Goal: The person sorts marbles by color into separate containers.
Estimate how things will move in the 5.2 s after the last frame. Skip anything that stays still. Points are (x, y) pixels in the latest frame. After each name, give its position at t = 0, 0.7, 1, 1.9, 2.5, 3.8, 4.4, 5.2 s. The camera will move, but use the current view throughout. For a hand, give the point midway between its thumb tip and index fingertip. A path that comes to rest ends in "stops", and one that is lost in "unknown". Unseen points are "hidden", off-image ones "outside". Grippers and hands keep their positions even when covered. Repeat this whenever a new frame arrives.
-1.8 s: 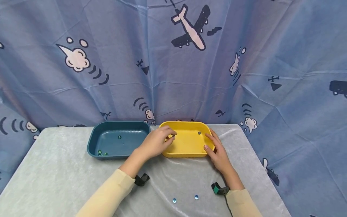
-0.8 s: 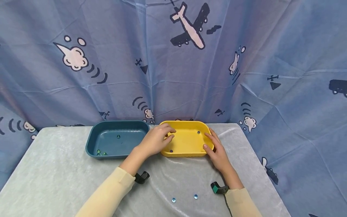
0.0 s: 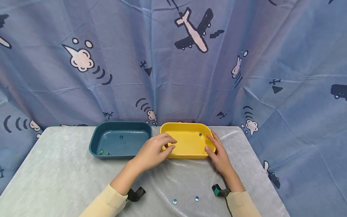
blue glass marble: (175, 201) (175, 201) (175, 201) (175, 201) (175, 201) (177, 197) (177, 189) (180, 161)
left hand: (182, 146) (182, 169) (185, 184) (186, 198) (184, 201) (186, 199) (185, 189) (187, 163)

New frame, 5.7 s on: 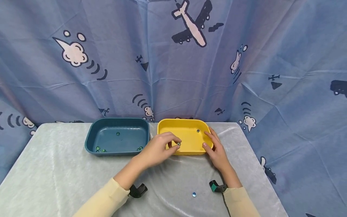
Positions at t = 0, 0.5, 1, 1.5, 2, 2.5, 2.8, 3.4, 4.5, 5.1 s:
blue glass marble: (179, 144) (177, 140) (177, 136) (202, 149) stops
left hand: (186, 145) (183, 140) (184, 137) (183, 135) (182, 135) (187, 141) (196, 156) (206, 186) (202, 195) (202, 195)

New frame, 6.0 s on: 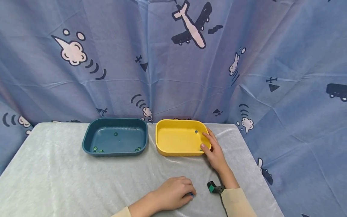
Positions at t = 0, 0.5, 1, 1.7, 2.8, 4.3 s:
blue glass marble: (191, 194) (192, 189) (191, 178) (183, 155) (173, 138) (177, 150)
left hand: (201, 196) (201, 191) (199, 180) (194, 157) (181, 138) (175, 133)

